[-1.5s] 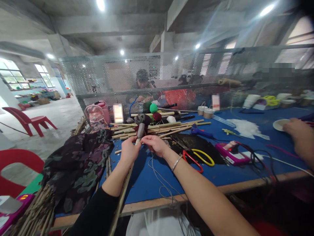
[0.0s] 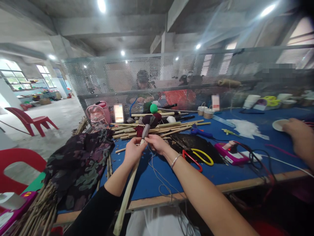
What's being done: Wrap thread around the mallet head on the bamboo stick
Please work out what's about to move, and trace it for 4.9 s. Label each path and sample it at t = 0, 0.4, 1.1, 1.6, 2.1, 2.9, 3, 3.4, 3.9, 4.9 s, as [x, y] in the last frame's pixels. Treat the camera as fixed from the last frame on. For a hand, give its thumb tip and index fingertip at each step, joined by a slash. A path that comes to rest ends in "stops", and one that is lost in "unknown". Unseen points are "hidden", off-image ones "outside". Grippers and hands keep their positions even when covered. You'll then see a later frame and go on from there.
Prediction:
thin grey thread: [155, 170] [156, 170] [157, 170] [156, 170] [159, 169] [161, 169] [161, 169] [162, 169] stops
left hand: [148, 142]/[144, 140] [142, 141]/[141, 138] [145, 141]/[149, 144] [146, 144]/[144, 142] [144, 140]/[144, 140] [148, 143]/[144, 142] [147, 142]/[144, 141] [145, 141]/[144, 140] [149, 143]/[144, 140] [147, 141]/[149, 143]

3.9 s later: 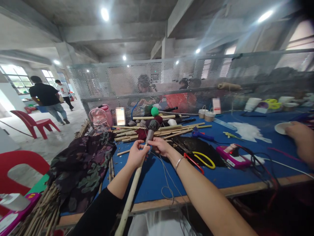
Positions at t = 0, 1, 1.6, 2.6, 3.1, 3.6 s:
bamboo stick with dark yarn mallet head: [138, 172] [136, 171] [137, 172] [128, 176] [123, 174] [123, 175]
thin grey thread: [165, 172] [166, 172] [166, 173] [166, 175] [164, 179] [162, 182]
left hand: [151, 146]/[146, 143] [149, 144]/[151, 146] [147, 143]/[147, 145] [135, 138]/[138, 143] [128, 135]/[132, 141] [130, 136]/[132, 142]
right hand: [147, 142]/[150, 143] [148, 140]/[150, 143] [148, 141]/[150, 143] [147, 147]/[148, 151] unknown

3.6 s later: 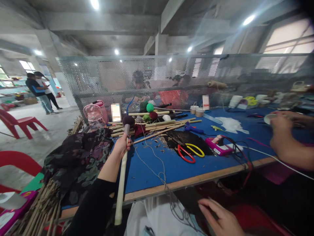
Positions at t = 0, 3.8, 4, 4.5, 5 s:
bamboo stick with dark yarn mallet head: [123, 167] [127, 164] [127, 164] [127, 164] [130, 163]
thin grey thread: [159, 170] [157, 167] [157, 166] [149, 165] [149, 164]
left hand: [128, 130]/[130, 136] [136, 131]/[138, 135] [137, 131]/[139, 137] [136, 131]/[139, 136] [142, 133]/[143, 138]
right hand: [202, 207]/[198, 206] [178, 210]/[175, 211] [164, 164]/[166, 167] [150, 157]/[152, 163] [141, 145]/[139, 136]

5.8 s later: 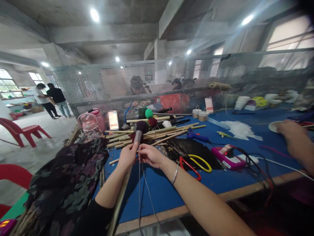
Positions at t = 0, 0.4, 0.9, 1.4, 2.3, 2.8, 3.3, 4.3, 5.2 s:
bamboo stick with dark yarn mallet head: [127, 177] [126, 176] [132, 175] [138, 179] [133, 172] [135, 171] [137, 170] [137, 174] [137, 174]
thin grey thread: [145, 180] [150, 180] [152, 180] [153, 184] [150, 180] [151, 175] [150, 176] [149, 181] [149, 181]
blue hot glue gun: [195, 136] [195, 136] [195, 136] [195, 136] [195, 136] [193, 130] [182, 135] [165, 153] [162, 150]
left hand: [138, 143]/[140, 150] [137, 141]/[137, 150] [142, 146]/[136, 149] [143, 147]/[147, 161] [141, 145]/[141, 150] [143, 146]/[143, 152] [143, 146]/[145, 148] [143, 147]/[141, 152] [144, 148]/[143, 152]
right hand: [138, 153]/[140, 151] [142, 143]/[147, 150] [141, 143]/[148, 149] [145, 145]/[144, 147] [169, 136]/[168, 132] [196, 134]/[196, 131] [176, 142]/[173, 141] [163, 159]/[160, 157] [160, 157]/[156, 151]

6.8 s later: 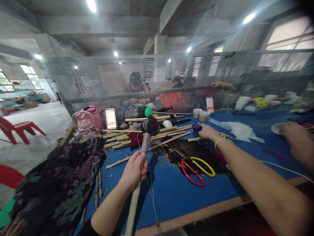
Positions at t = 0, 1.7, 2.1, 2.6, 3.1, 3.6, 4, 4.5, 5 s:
bamboo stick with dark yarn mallet head: [138, 178] [139, 179] [133, 183] [128, 184] [132, 186] [132, 185] [140, 185] [137, 185] [136, 186]
thin grey thread: [151, 190] [153, 192] [151, 195] [163, 190] stops
blue hot glue gun: [198, 128] hidden [204, 141] stops
left hand: [146, 153]/[145, 157] [147, 153]/[145, 158] [143, 150]/[143, 153] [136, 148]/[137, 150] [146, 155]/[141, 151] [143, 152]/[137, 154] [147, 153]/[147, 154] [148, 153]/[145, 154] [148, 153]/[142, 154]

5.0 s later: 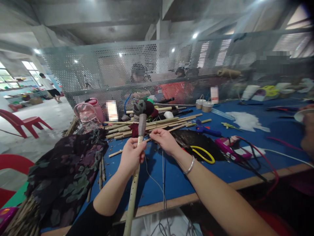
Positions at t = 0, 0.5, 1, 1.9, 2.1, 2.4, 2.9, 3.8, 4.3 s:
thin grey thread: [163, 174] [164, 175] [168, 174] [168, 176] [172, 178] [173, 178] [171, 180] [169, 177] [169, 177]
left hand: [147, 140]/[142, 142] [143, 138]/[144, 140] [142, 137]/[146, 141] [146, 140]/[140, 142] [148, 141]/[142, 144] [149, 142]/[143, 144] [145, 140]/[139, 142] stops
right hand: [150, 134]/[152, 136] [151, 134]/[152, 136] [152, 132]/[153, 135] [149, 136]/[147, 137] [155, 132]/[150, 132] [157, 131]/[152, 130] [150, 136]/[146, 136] [151, 135]/[153, 137] [150, 134]/[153, 136]

